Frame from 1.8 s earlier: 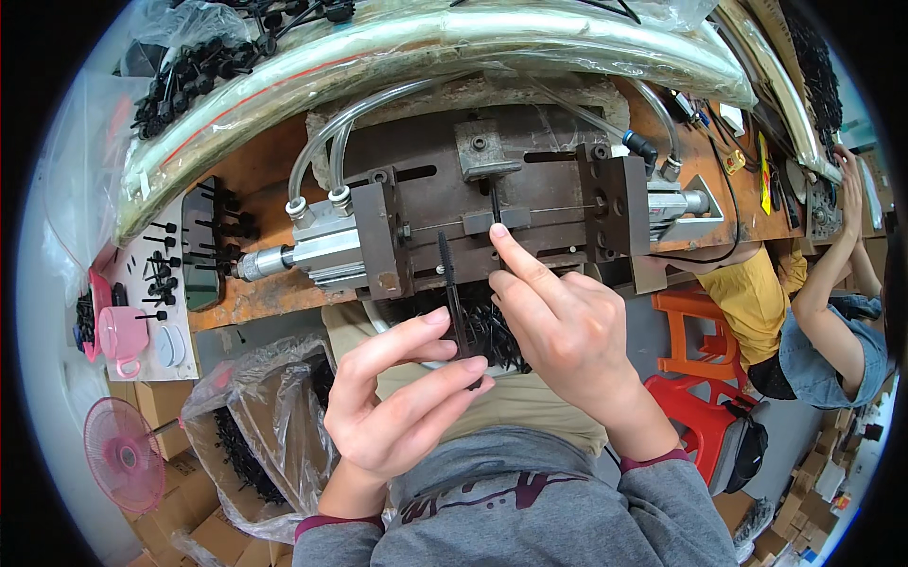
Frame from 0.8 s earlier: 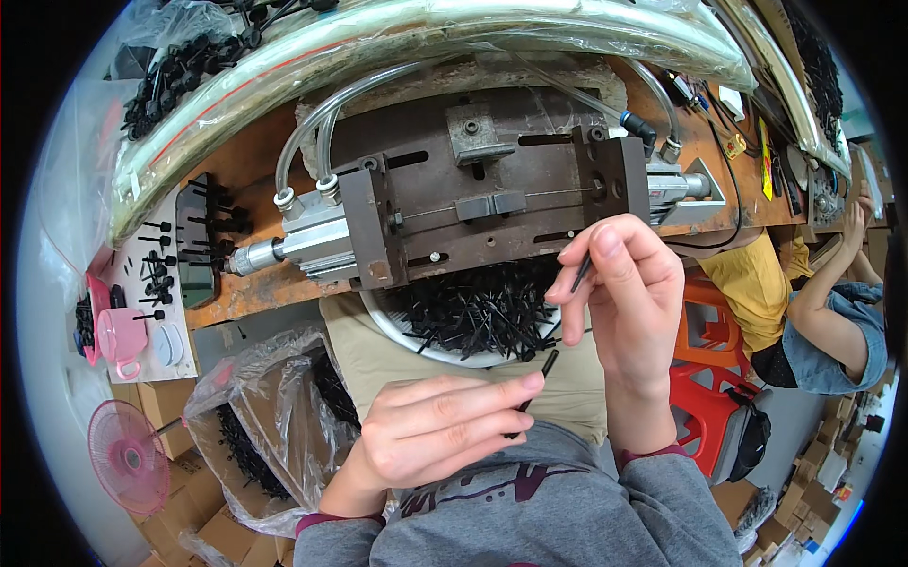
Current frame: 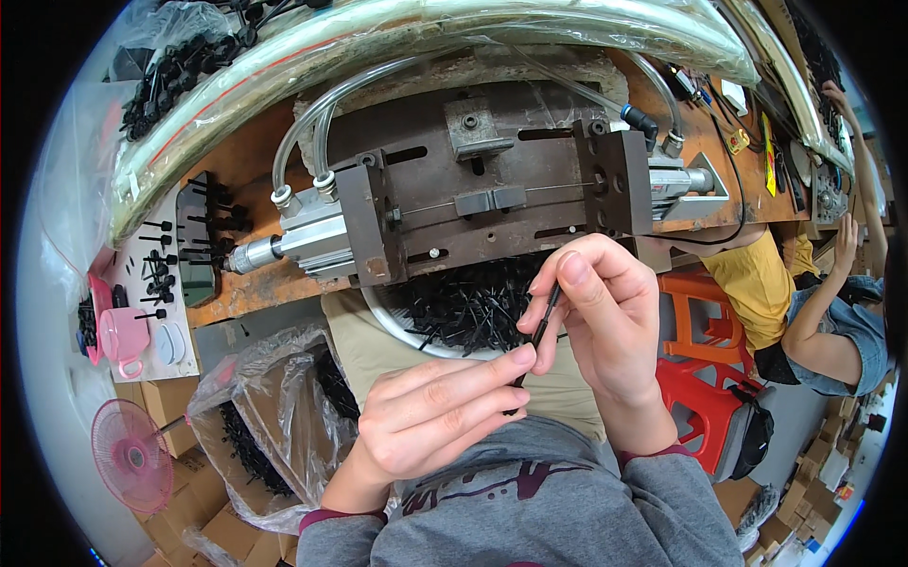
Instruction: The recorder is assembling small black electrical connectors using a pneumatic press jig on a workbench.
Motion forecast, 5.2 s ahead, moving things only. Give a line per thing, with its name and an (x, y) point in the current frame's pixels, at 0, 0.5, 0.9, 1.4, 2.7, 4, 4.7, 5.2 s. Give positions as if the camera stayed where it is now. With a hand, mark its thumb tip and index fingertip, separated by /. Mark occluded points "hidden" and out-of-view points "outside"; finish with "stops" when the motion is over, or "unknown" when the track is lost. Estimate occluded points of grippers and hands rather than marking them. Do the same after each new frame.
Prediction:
black plastic wand with cap: (539, 333) (534, 337) (535, 332) (534, 331) (485, 182) hidden hidden hidden
left hand: (515, 417)/(513, 386) (513, 417)/(511, 384) (519, 414)/(513, 381) (517, 413)/(513, 378) (504, 280)/(501, 259) (373, 284)/(350, 264) (382, 303)/(346, 275) (377, 304)/(345, 277)
right hand: (570, 258)/(538, 283) (555, 277)/(529, 294) (554, 279)/(530, 290) unknown

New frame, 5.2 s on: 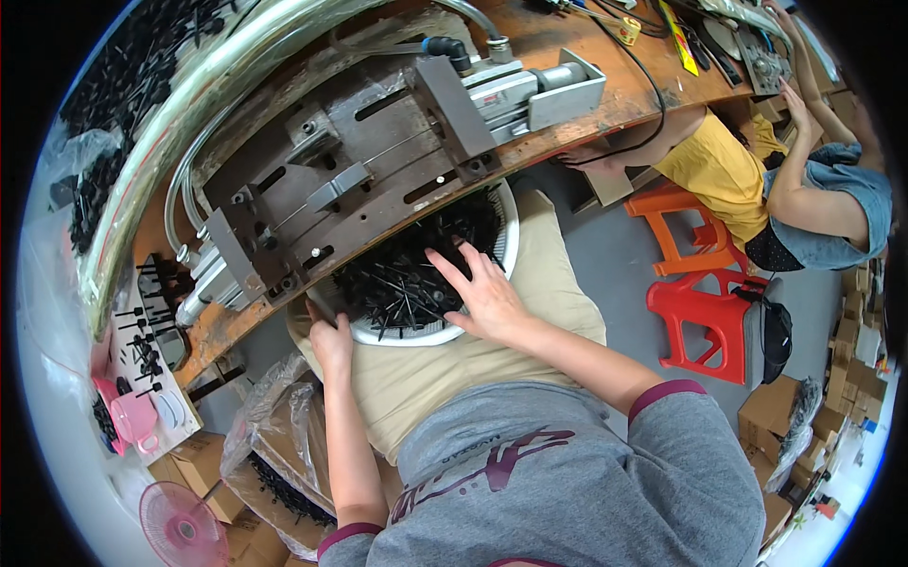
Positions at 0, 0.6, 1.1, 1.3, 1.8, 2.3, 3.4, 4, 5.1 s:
left hand: (341, 316)/(306, 301) (328, 310)/(295, 295) (328, 311)/(296, 299) (328, 312)/(296, 298) (329, 311)/(296, 298) (339, 317)/(304, 306) (360, 318)/(336, 318) stops
right hand: (454, 313)/(432, 250) (469, 316)/(455, 262) (465, 314)/(452, 267) (466, 312)/(452, 268) (465, 313)/(453, 269) (469, 316)/(457, 267) (408, 175)/(380, 137) outside outside

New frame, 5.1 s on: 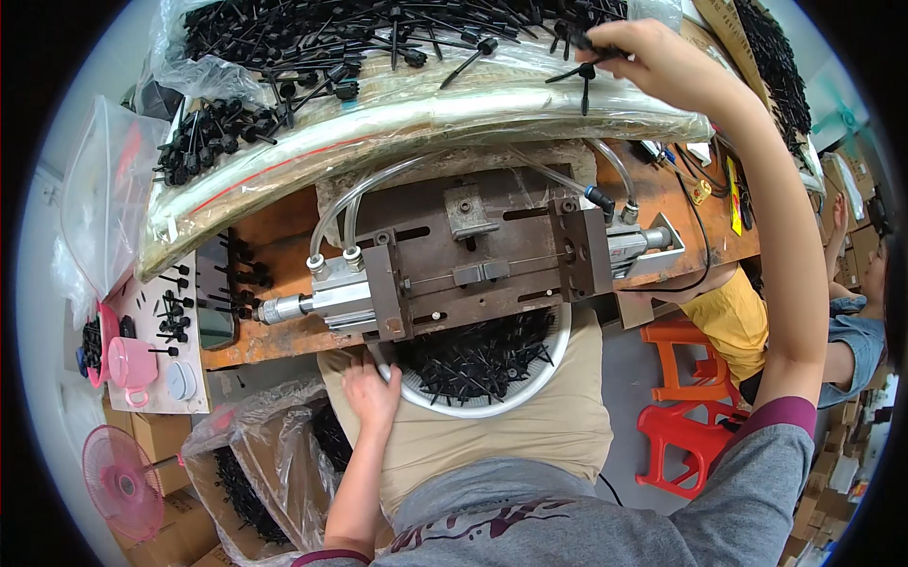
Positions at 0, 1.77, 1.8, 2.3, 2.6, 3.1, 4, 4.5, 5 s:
small bunch of black wands: (593, 51) (519, 12) (523, 15) (629, 160) (542, 311) (571, 316) (605, 314) (603, 353) (577, 354)
black plastic wand with cap: hidden hidden hidden hidden hidden (490, 308) (476, 256) (476, 256) (487, 299)
left hand: (392, 369)/(368, 359) (392, 369)/(367, 356) (392, 369)/(367, 356) (416, 397)/(389, 369) (513, 405)/(516, 377) (499, 377)/(503, 344) (488, 337)/(489, 315) (492, 343)/(489, 315) (539, 426)/(550, 394)
right hand: (603, 60)/(588, 45) (505, 26)/(508, 12) (509, 18)/(511, 5) (641, 146)/(604, 143) (525, 329)/(512, 313) (554, 321)/(536, 310) (638, 315)/(637, 295) (653, 299)/(627, 303) (592, 306)/(571, 322)

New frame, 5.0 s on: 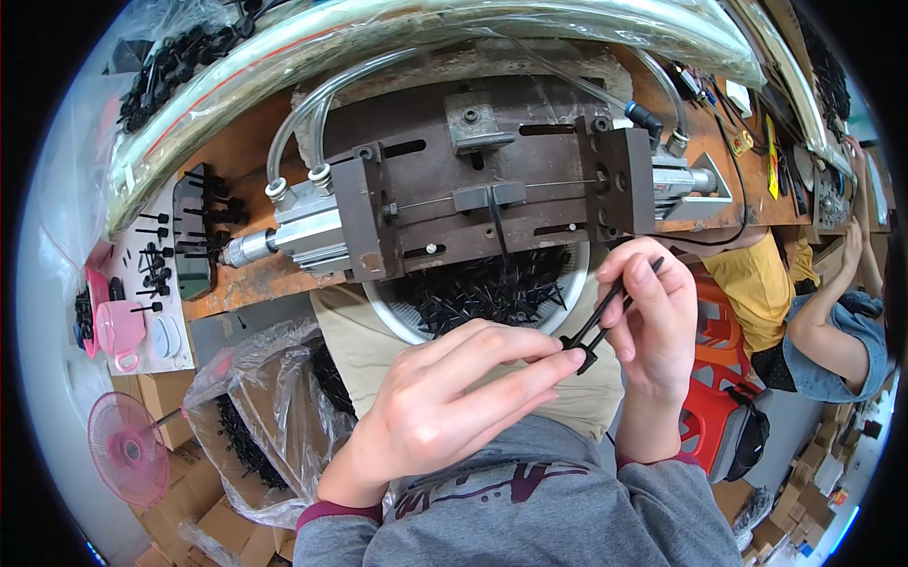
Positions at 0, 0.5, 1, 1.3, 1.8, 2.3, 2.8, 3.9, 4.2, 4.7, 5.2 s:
small bunch of black wands: (607, 312) (593, 299) (600, 292) (601, 305) (605, 301) (600, 294) (598, 323) (488, 179) (493, 178) hidden hidden
black plastic wand with cap: hidden (498, 198) (488, 178) (488, 178) (507, 266) hidden hidden hidden hidden hidden hidden
black plastic wand with cap: hidden hidden hidden hidden (569, 298) (489, 179) (487, 179) hidden hidden hidden hidden
black plastic wand with cap: hidden hidden hidden hidden hidden hidden hidden hidden hidden (528, 358) (504, 355)
left hand: (552, 396)/(570, 361) (501, 309)/(505, 276) (504, 282)/(503, 252) (502, 280)/(501, 249) (550, 384)/(556, 343) (510, 281)/(501, 255) (520, 292)/(505, 258) (495, 285)/(498, 252) (494, 283)/(500, 255) (521, 372)/(528, 351) (501, 369)/(503, 350)
right hand: (632, 253)/(603, 270) (628, 274)/(606, 262) (615, 291)/(605, 262) (598, 304)/(609, 281) (584, 306)/(588, 282) (674, 261)/(636, 247) (654, 251)/(622, 264) (623, 267)/(600, 263) (667, 182)/(651, 163) outside outside

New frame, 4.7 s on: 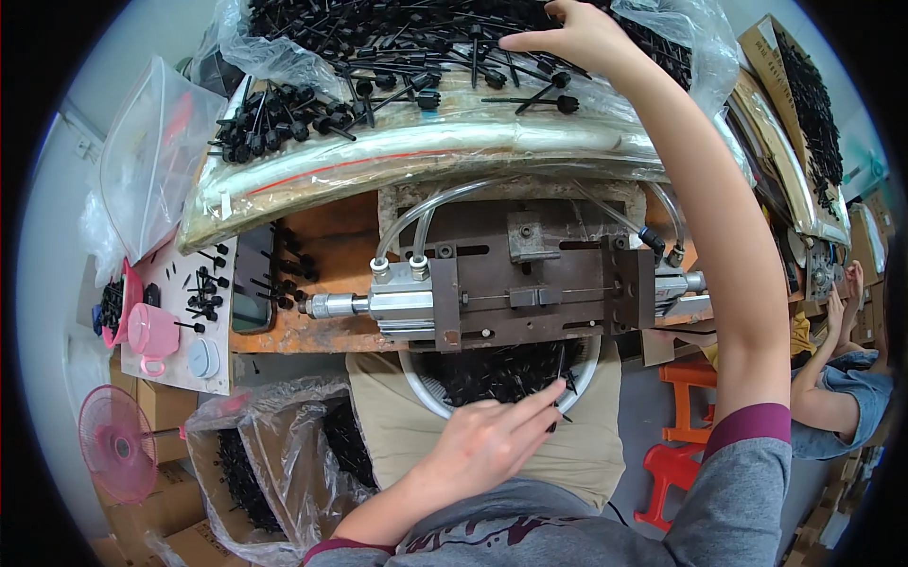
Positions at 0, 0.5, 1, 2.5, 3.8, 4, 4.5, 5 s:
handful of black wands: (532, 60) (533, 67) (561, 73) (571, 84) hidden hidden hidden hidden
black plastic wand with cap: (550, 424) (525, 426) (517, 425) (516, 419) (536, 283) (533, 280) stops
bunch of black wands: hidden hidden hidden hidden (531, 83) (531, 72) (623, 45) (609, 35)
left hand: (543, 435)/(551, 417) (521, 437)/(525, 421) (515, 436)/(518, 421) (531, 423)/(539, 386) (528, 368)/(537, 345) (532, 361)/(538, 340) stops
right hand: (506, 47)/(557, 16) (485, 55)/(515, 30) (548, 77)/(562, 51) (650, 43)/(630, 22) (561, 88)/(538, 72) (569, 76)/(557, 57) (630, 15)/(632, 10) (628, 29)/(631, 24)

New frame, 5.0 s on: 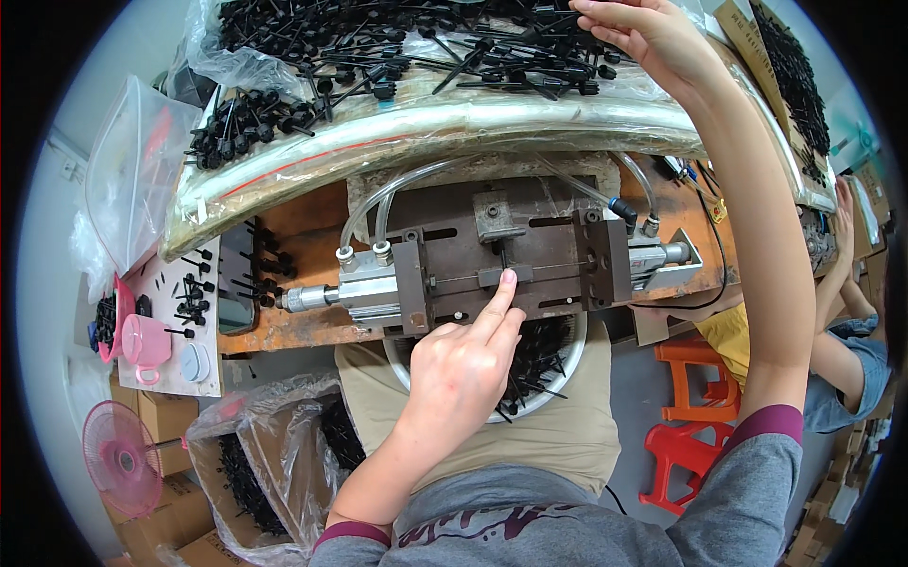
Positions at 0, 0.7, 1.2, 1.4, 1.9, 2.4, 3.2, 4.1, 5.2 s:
bunch of black wands: (565, 9) (555, 25) (528, 15) (514, 10) (514, 31) (495, 97) (393, 356) (410, 396) (480, 501)
black plastic wand with cap: hidden hidden hidden hidden hidden hidden hidden (496, 415) (532, 412)
left hand: (507, 342)/(509, 322) (545, 401)/(547, 338) (512, 68)/outside (527, 20)/outside (504, 10)/(505, 2) (532, 122)/(542, 121) (388, 349)/(431, 345) (430, 387)/(446, 406) (512, 474)/(513, 449)
right hand: (583, 0)/outside (573, 4)/(567, 1) outside outside outside (565, 205)/(559, 132) (512, 416)/(510, 411) (519, 419)/(519, 410) (571, 331)/(547, 341)

